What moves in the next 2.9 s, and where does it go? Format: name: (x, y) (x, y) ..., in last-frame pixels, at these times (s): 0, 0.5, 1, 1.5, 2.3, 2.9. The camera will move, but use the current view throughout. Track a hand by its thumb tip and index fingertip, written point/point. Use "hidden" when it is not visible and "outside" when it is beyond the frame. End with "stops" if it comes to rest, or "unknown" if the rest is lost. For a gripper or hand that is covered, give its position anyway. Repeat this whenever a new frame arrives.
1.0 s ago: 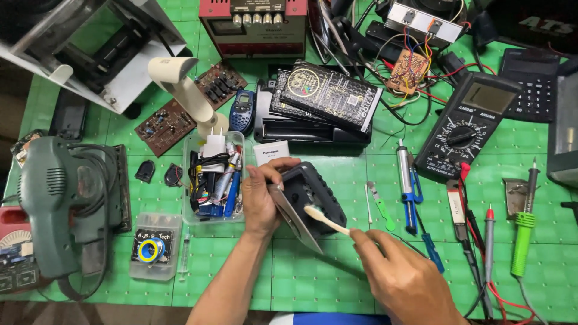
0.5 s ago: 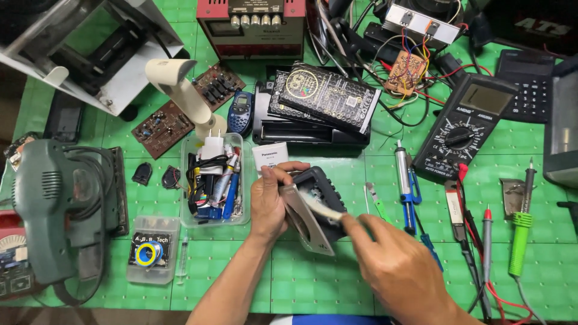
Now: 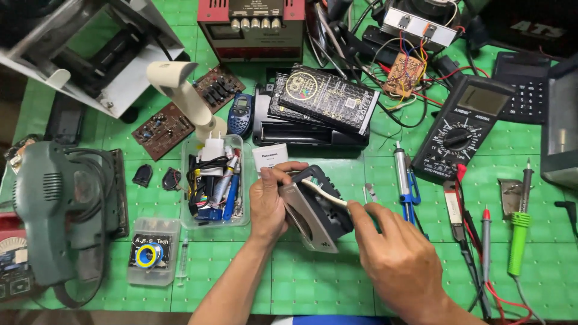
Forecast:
silver and black cassette player: (316, 209) (314, 207) (311, 201) (308, 199) (303, 197) (300, 195)
white and teal toothbrush: (344, 204) (359, 189) (344, 207) (344, 207) (332, 202) (340, 201)
left hand: (263, 168)/(290, 187) (264, 166)/(290, 185) (260, 165)/(283, 183) (254, 163)/(280, 182) (250, 162)/(274, 178) (246, 164)/(270, 179)
right hand: (363, 216)/(351, 203) (368, 205)/(366, 192) (371, 233)/(351, 207) (375, 232)/(350, 208) (361, 221)/(337, 200) (349, 219)/(348, 201)

